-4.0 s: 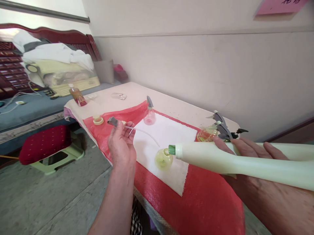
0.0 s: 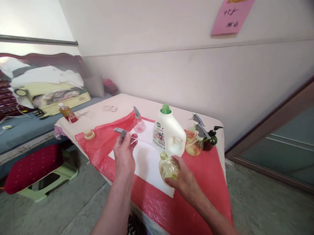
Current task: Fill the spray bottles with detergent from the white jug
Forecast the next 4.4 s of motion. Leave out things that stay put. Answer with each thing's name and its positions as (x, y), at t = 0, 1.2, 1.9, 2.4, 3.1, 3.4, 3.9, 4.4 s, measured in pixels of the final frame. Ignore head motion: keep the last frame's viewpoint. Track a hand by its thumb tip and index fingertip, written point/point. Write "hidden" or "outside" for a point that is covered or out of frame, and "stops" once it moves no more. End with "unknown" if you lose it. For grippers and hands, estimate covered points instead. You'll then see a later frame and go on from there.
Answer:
yellow translucent spray bottle: (169, 168) (177, 165) (181, 165) (190, 180) (185, 175) (188, 180) (182, 177) (172, 166)
grey spray head with peach trigger: (123, 133) (157, 139) (166, 140) (169, 141) (166, 140) (167, 140) (158, 141) (151, 137)
left hand: (129, 133)/(130, 133) (164, 144)/(163, 142) (171, 147)/(172, 143) (171, 147)/(175, 146) (167, 145)/(173, 146) (172, 147)/(174, 148) (165, 144)/(166, 146) (158, 141)/(159, 142)
right hand: (168, 178)/(171, 158) (177, 175)/(179, 153) (177, 174)/(183, 152) (198, 167)/(180, 164) (185, 175)/(182, 160) (191, 174)/(181, 162) (193, 160)/(177, 159) (171, 182)/(182, 160)

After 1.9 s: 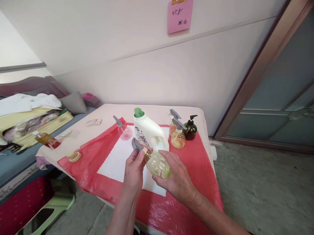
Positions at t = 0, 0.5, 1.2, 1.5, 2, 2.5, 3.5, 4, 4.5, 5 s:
yellow translucent spray bottle: (158, 164) (163, 179) (158, 175) (160, 179) (156, 178) (147, 170) (148, 172) stops
grey spray head with peach trigger: (138, 146) (139, 146) (137, 145) (137, 145) (131, 148) (123, 146) (121, 148) (125, 146) stops
left hand: (143, 150)/(146, 146) (142, 152)/(147, 148) (137, 150)/(146, 149) (141, 151)/(146, 151) (136, 150)/(140, 151) (130, 148)/(133, 149) (128, 150)/(132, 151) (132, 150)/(136, 151) stops
right hand: (157, 175)/(158, 152) (167, 164)/(155, 165) (156, 175)/(156, 160) (160, 173)/(155, 163) (163, 158)/(153, 160) (150, 185)/(153, 161) (161, 161)/(146, 166) (161, 161)/(144, 173) (159, 166)/(148, 175) (160, 163)/(145, 178)

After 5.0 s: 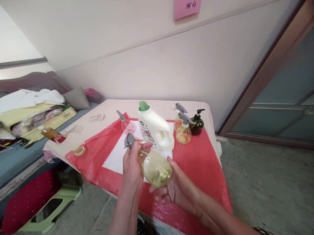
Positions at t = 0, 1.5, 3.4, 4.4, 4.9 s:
yellow translucent spray bottle: (156, 168) (201, 140) stops
grey spray head with peach trigger: (130, 140) (206, 127) stops
pink translucent spray bottle: (129, 127) (129, 127) (170, 168) (156, 172) (154, 166)
grey spray head with pale green trigger: (121, 116) (121, 116) (157, 139) (134, 143) (135, 146)
left hand: (138, 143)/(141, 144) (153, 145)/(152, 144) (162, 144)/(157, 143) (144, 151)/(142, 151) (149, 146)/(148, 147)
right hand: (167, 158)/(152, 172) (212, 138)/(226, 128) (178, 152)/(164, 161) (167, 186)/(154, 162) (153, 184)/(157, 158)

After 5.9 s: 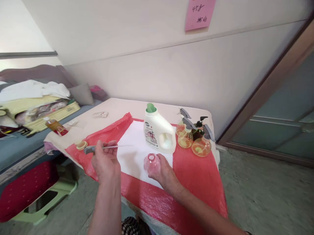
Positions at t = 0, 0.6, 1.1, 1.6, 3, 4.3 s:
white detergent jug with green spout: (158, 131) (157, 130) (191, 135) hidden (213, 154) (212, 150)
grey spray head with pale green trigger: (93, 149) (92, 147) (86, 151) (94, 148) stops
left hand: (101, 141)/(105, 144) (99, 139)/(104, 143) (92, 141)/(98, 145) (100, 140)/(104, 143) stops
right hand: (151, 174)/(155, 156) (149, 136)/(159, 129) (170, 146)/(186, 134) unknown

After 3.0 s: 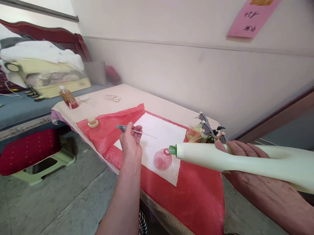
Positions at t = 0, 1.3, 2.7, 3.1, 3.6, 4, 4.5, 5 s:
white detergent jug with green spout: (253, 163) (253, 159) (253, 157) (253, 156) (253, 155) (252, 152) (246, 147) (241, 144)
right hand: (236, 160)/(218, 144) (236, 160)/(218, 142) (243, 159)/(222, 140) (243, 160)/(222, 138) (244, 156)/(222, 138) (244, 152)/(217, 137) (240, 148)/(213, 135) (241, 149)/(209, 139)

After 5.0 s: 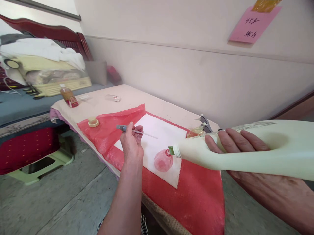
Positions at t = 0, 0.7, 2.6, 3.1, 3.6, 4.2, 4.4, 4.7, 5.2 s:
white detergent jug with green spout: (249, 148) (248, 145) hidden (179, 125) stops
pink translucent spray bottle: (163, 161) (163, 161) (163, 161) (163, 161) (166, 159) (190, 158) (196, 162) (191, 159) (190, 163)
grey spray head with pale green trigger: (124, 129) (123, 129) (123, 129) (127, 128) (158, 131) (183, 138) (183, 136) (174, 132) (173, 132)
left hand: (132, 122)/(132, 126) (132, 123)/(132, 126) (131, 122)/(132, 126) (137, 122)/(137, 125) (168, 132)/(167, 135) (196, 146)/(193, 143) (196, 144)/(194, 144) (185, 136)/(182, 139) (181, 136)/(181, 140)
right hand: (247, 153)/(214, 142) (240, 154)/(210, 140) unknown

